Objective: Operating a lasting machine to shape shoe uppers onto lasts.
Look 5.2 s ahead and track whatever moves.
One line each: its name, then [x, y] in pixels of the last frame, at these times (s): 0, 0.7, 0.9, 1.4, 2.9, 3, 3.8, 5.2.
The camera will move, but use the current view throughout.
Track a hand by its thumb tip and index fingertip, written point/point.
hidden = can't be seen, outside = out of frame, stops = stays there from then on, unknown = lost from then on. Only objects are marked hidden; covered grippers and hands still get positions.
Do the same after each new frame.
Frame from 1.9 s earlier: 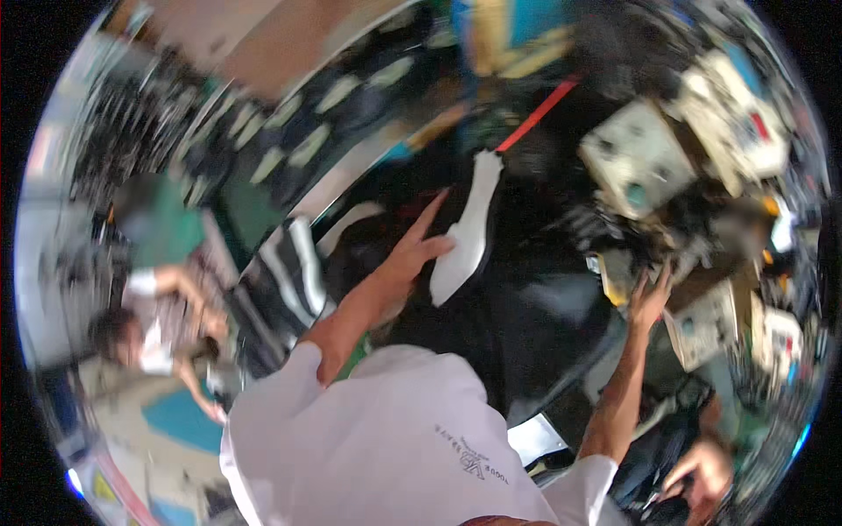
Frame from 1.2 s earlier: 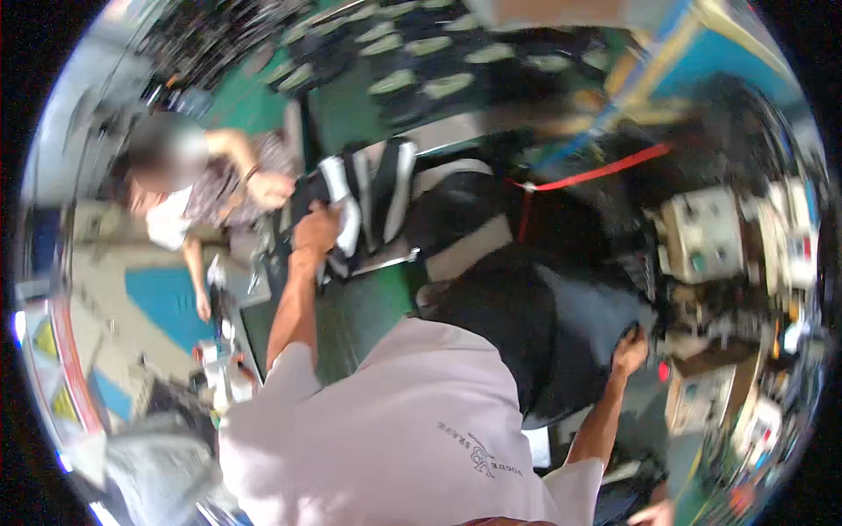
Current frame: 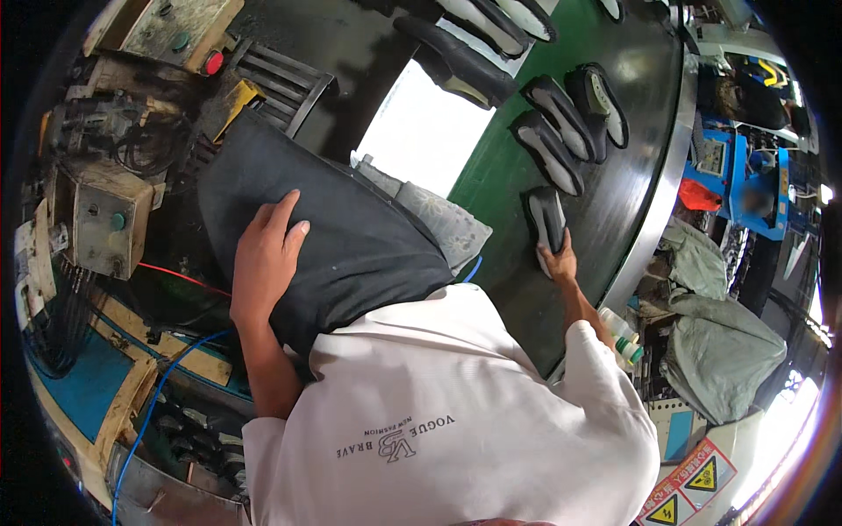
black lasted shoe with white insole: hidden hidden hidden hidden [72, 121] [72, 123] [212, 319] [195, 323]
black lasted shoe with white insole: [546, 226] [340, 159] [229, 200] [258, 220] [136, 102] [116, 108] hidden hidden
left hand: [301, 226]/[294, 197] [317, 129]/[274, 93] [225, 249]/[182, 164] [268, 240]/[225, 195] [55, 142]/[72, 119] [53, 140]/[66, 122] [205, 345]/[205, 316] [218, 347]/[197, 339]
right hand: [539, 250]/[568, 230] [364, 189]/[368, 134] [306, 196]/[283, 113] [304, 219]/[278, 156] [205, 141]/[165, 116] [183, 135]/[142, 113] [88, 170]/[58, 157] [124, 151]/[93, 151]

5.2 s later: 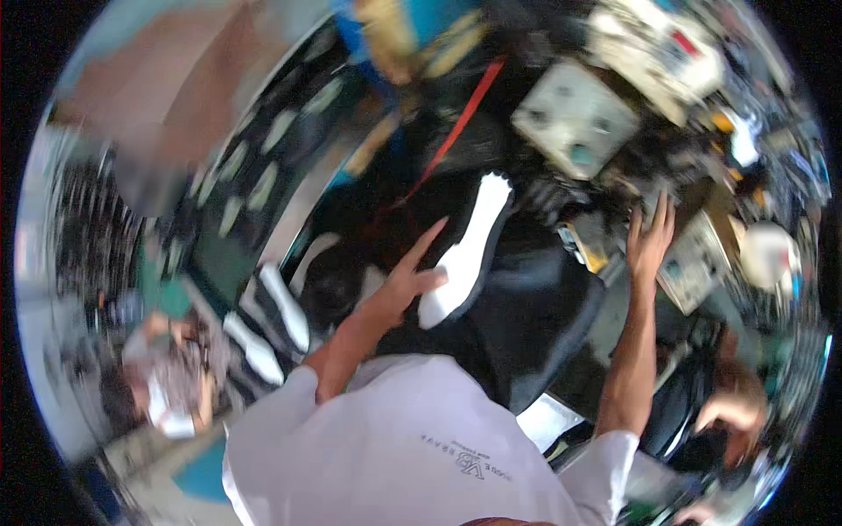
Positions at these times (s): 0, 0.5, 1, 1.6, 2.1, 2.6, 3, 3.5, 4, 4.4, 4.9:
black lasted shoe with white insole: [467, 250] [250, 323] [258, 368] hidden hidden hidden hidden hidden hidden hidden hidden
black lasted shoe with white insole: [542, 511] [542, 511] [542, 511] [542, 511] [484, 477] [521, 495] [587, 488] [570, 437] [552, 444] [576, 444] [566, 424]
left hand: [441, 281]/[440, 225] [262, 335]/[227, 322] [263, 378]/[250, 373] [514, 330]/[540, 320] [513, 383]/[531, 379] [545, 439]/[561, 435] [591, 390]/[609, 386] [570, 372]/[589, 330] [551, 385]/[574, 351] [531, 419]/[587, 389] [536, 409]/[568, 404]
right hand: [634, 209]/[659, 184] [570, 268]/[577, 254] [567, 274]/[574, 260] [554, 451]/[566, 451] [437, 471]/[457, 485] [482, 469]/[484, 465] [520, 426]/[547, 413] [509, 404]/[537, 380] [510, 399]/[541, 377] [509, 389]/[575, 379] [510, 372]/[571, 376]

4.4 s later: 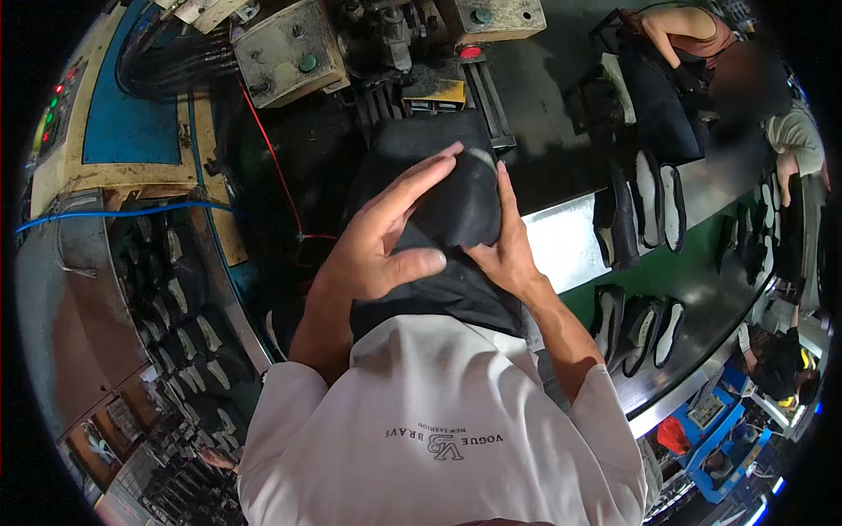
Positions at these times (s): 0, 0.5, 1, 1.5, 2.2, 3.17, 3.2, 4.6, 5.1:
black lasted shoe with white insole: outside outside outside outside [320, 181] [341, 174] [343, 174] [329, 129] [237, 339]
black lasted shoe with white insole: [459, 200] [457, 211] [450, 148] [482, 8] outside outside outside outside outside
left hand: [446, 240]/[451, 154] [471, 229]/[478, 188] [434, 110]/[430, 103] outside [316, 202]/[322, 188] [338, 193]/[332, 178] [339, 193]/[333, 177] [335, 181]/[333, 152] [284, 322]/[253, 323]
right hand: [460, 244]/[498, 169] [457, 232]/[490, 170] [460, 231]/[461, 170] [480, 82]/[477, 30] [377, 13]/outside [410, 51]/[414, 23] [403, 35]/outside outside [427, 115]/[423, 102]

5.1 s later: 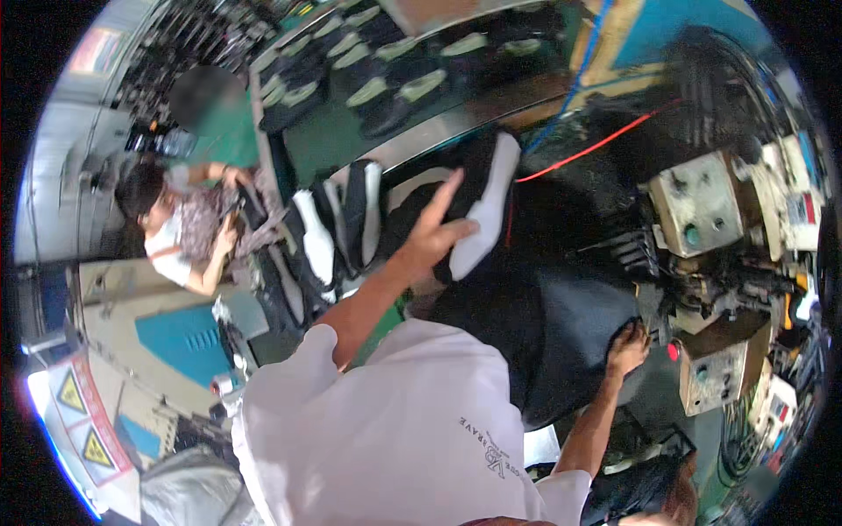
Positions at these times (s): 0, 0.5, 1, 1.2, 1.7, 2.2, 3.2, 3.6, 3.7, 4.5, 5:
black lasted shoe with white insole: [482, 204] [268, 254] hidden hidden hidden hidden hidden hidden hidden hidden hidden
black lasted shoe with white insole: hidden hidden hidden hidden [417, 441] [432, 437] [570, 394] [565, 382] [570, 383] [596, 359] [596, 352]
left hand: [475, 229]/[460, 175] [285, 261]/[257, 242] [306, 195]/[302, 187] [521, 214]/[539, 197] [549, 407]/[563, 416] [529, 428]/[542, 435] [568, 451]/[627, 452] [575, 437]/[605, 451] [578, 439]/[604, 453] [628, 365]/[639, 353] [641, 344]/[636, 343]
right hand: [631, 326]/[641, 320] [637, 313]/[645, 307] [614, 340]/[626, 332] [596, 389]/[607, 387] [378, 463]/[377, 467] [418, 438]/[421, 463] [576, 398]/[609, 424] [561, 384]/[600, 413] [565, 386]/[599, 416] [546, 386]/[589, 393] [559, 394]/[591, 391]

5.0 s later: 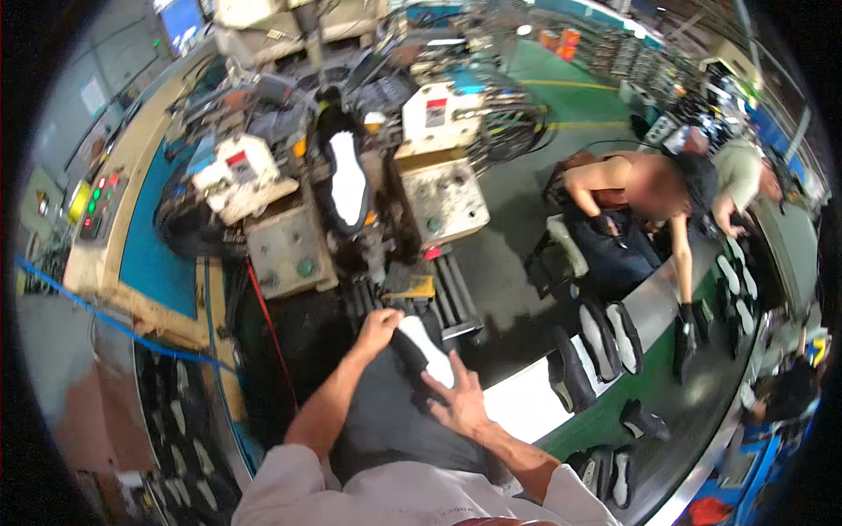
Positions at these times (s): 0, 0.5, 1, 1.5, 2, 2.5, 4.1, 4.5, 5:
black lasted shoe with white insole: [345, 178] [356, 182] [275, 338] [308, 393] [336, 365] [334, 353] hidden hidden hidden
black lasted shoe with white insole: [424, 351] [425, 235] [357, 168] [355, 173] [342, 134] [343, 118] [349, 128] stops
left hand: [404, 313]/[407, 316] [342, 172]/[351, 168] [251, 351]/[282, 332] [285, 400]/[311, 392] [319, 367]/[318, 351] [314, 373]/[314, 344] outside [286, 379]/[288, 364] [458, 404]/[472, 401]
right hand: [437, 403]/[430, 374] [425, 291]/[421, 253] [355, 215]/[347, 182] [352, 227]/[348, 191] [337, 166]/[337, 133] [342, 156]/[334, 126] [417, 323]/[412, 309] [524, 364]/[529, 349] outside

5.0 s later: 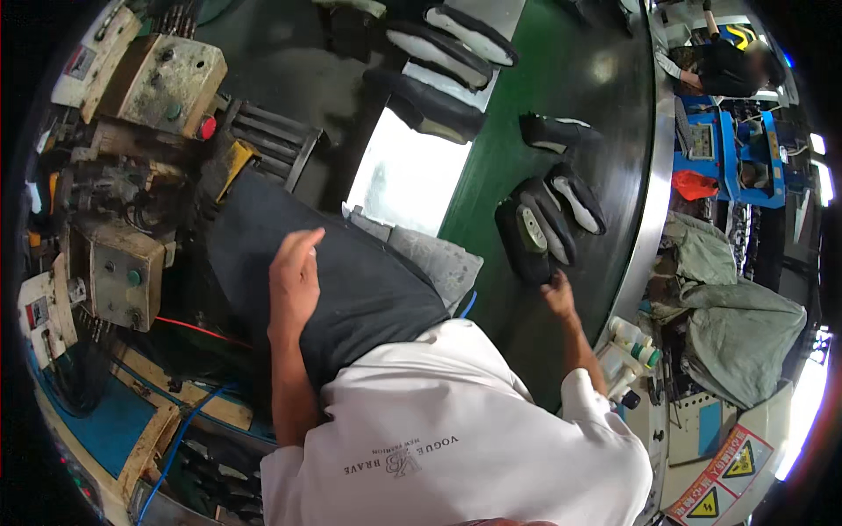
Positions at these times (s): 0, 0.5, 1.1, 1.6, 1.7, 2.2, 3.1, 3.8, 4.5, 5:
black lasted shoe with white insole: [525, 238] [494, 204] [301, 268] [280, 285] [278, 287] [259, 279] [254, 237] [246, 241] [208, 180] [49, 199]
left hand: [301, 257]/[310, 239] [335, 242]/[340, 223] [226, 248]/[218, 230] [274, 336]/[200, 289] [269, 332]/[215, 292] [254, 309]/[223, 284] [201, 241]/[200, 234] [198, 237]/[203, 226] [83, 254]/[87, 246] [87, 369]/[76, 334]
right hand: [530, 277]/[543, 260] [492, 214]/[492, 208] [322, 284]/[307, 249] [302, 282]/[261, 235] [299, 285]/[262, 236] [277, 289]/[244, 235] [307, 284]/[261, 275] [297, 287]/[251, 277] [239, 242]/[200, 219] [79, 228]/[50, 223]

